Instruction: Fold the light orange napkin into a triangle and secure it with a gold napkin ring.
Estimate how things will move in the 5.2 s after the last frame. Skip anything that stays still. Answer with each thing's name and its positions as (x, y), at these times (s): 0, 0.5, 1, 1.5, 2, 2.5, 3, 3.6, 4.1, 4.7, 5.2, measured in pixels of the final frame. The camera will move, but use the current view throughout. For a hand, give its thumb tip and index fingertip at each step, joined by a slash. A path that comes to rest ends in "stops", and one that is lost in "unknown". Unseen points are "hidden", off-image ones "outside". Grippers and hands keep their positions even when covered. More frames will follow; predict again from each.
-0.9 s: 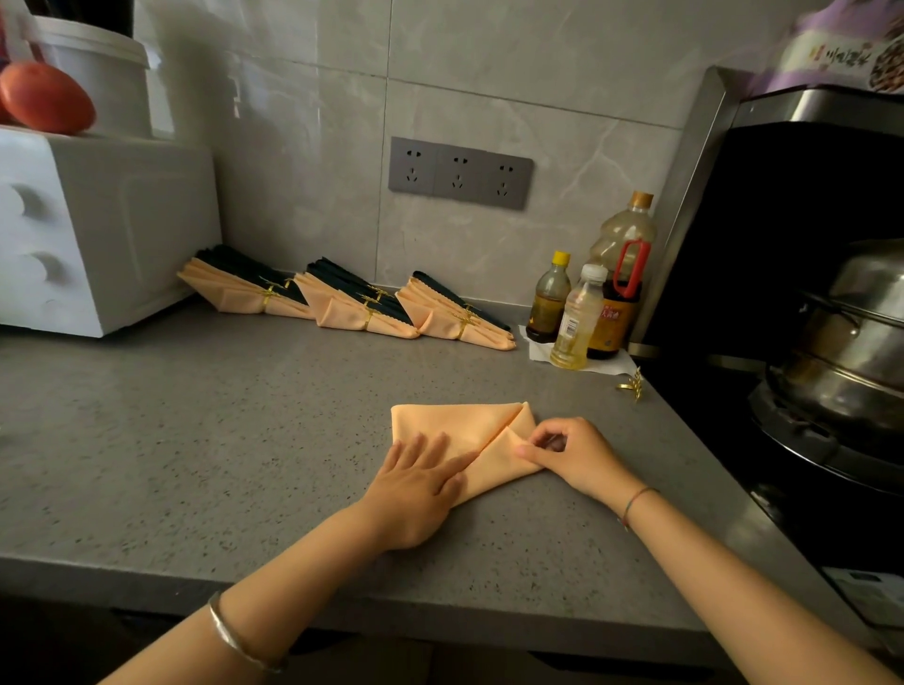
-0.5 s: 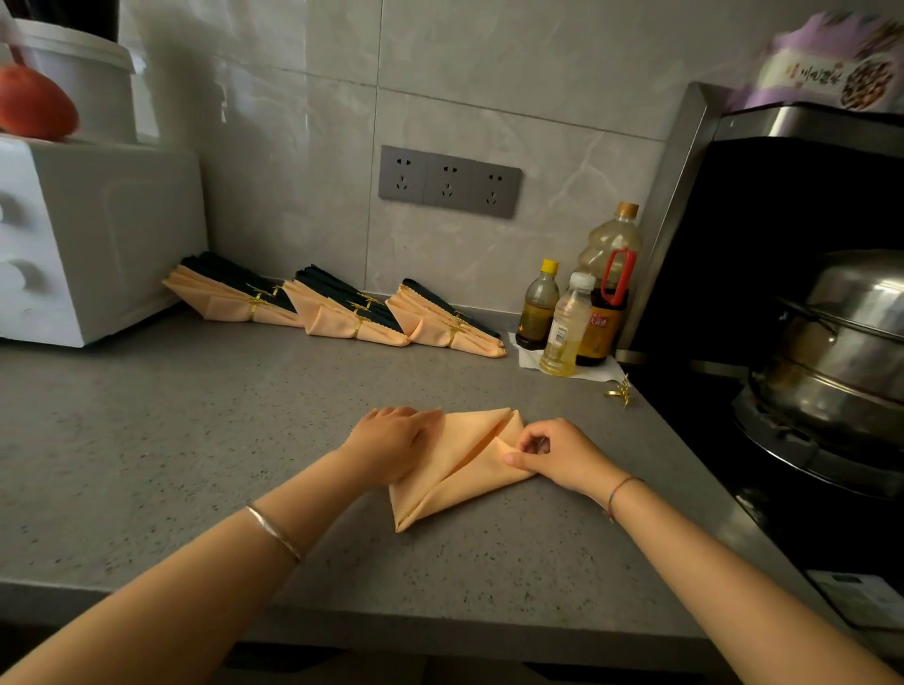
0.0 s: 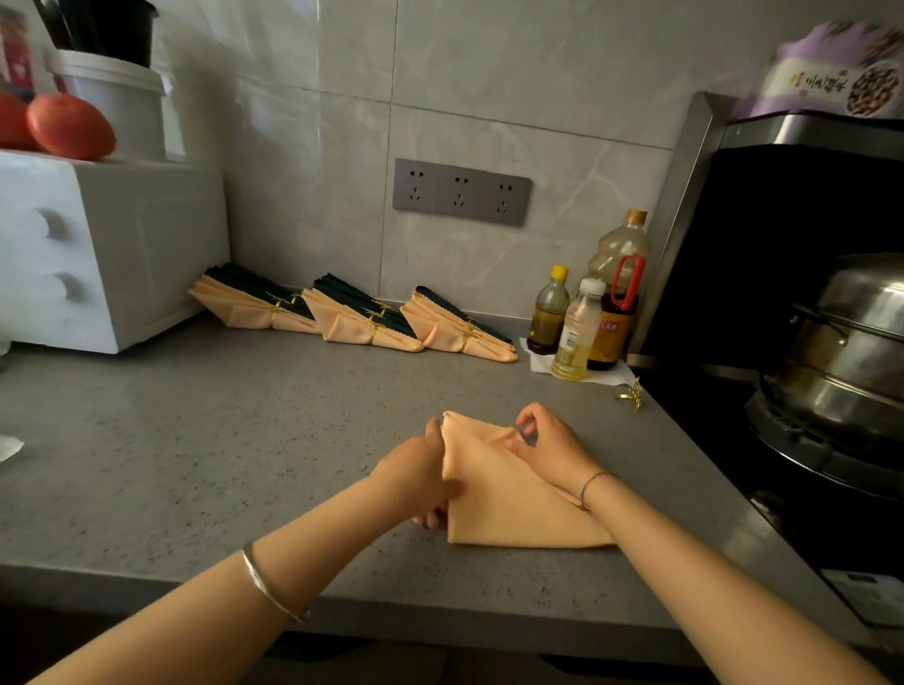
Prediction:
light orange napkin: (501, 491) (503, 491) (513, 494) (515, 490) (508, 481) (515, 473) (507, 467) (508, 444) (481, 497) (470, 499) (476, 482)
left hand: (453, 483)/(438, 417) (492, 456)/(497, 428) (492, 461)/(496, 431) (503, 524)/(510, 463) (467, 502)/(478, 479) (491, 460)/(520, 422) (486, 470)/(503, 444) (499, 446)/(490, 385) (467, 550)/(486, 472) (477, 544)/(492, 482) (460, 475)/(433, 473)
right hand: (507, 437)/(516, 423) (506, 430)/(511, 431) (567, 498)/(539, 475) (557, 551)/(541, 507) (551, 538)/(566, 528) (543, 494)/(536, 461) (539, 493)/(520, 456) (540, 451)/(518, 451) (493, 506)/(488, 516) (521, 543)/(496, 511) (526, 503)/(521, 492)

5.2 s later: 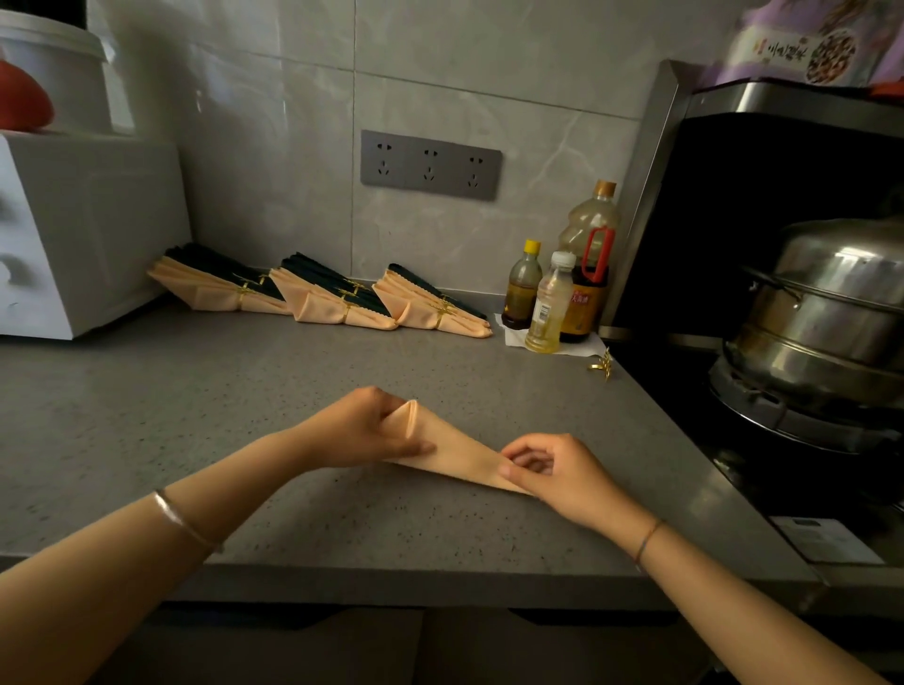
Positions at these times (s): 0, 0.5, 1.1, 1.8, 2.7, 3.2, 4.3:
light orange napkin: (449, 451) (446, 448) (474, 427) (468, 367) (429, 384) (390, 416) (426, 308)
gold napkin ring: (602, 364) (602, 364) (602, 364) (603, 360) (476, 381) (444, 420) (445, 314)
left hand: (433, 444)/(407, 444) (436, 427)/(431, 382) (477, 433)/(488, 404) (471, 365)/(477, 349) (450, 383)/(456, 364) (453, 441)/(456, 408) (389, 296)/(386, 270)
right hand: (498, 468)/(494, 458) (486, 460)/(499, 451) (506, 419)/(515, 429) (584, 362)/(605, 357) (472, 410)/(472, 355) (457, 423)/(457, 410) (469, 325)/(473, 319)

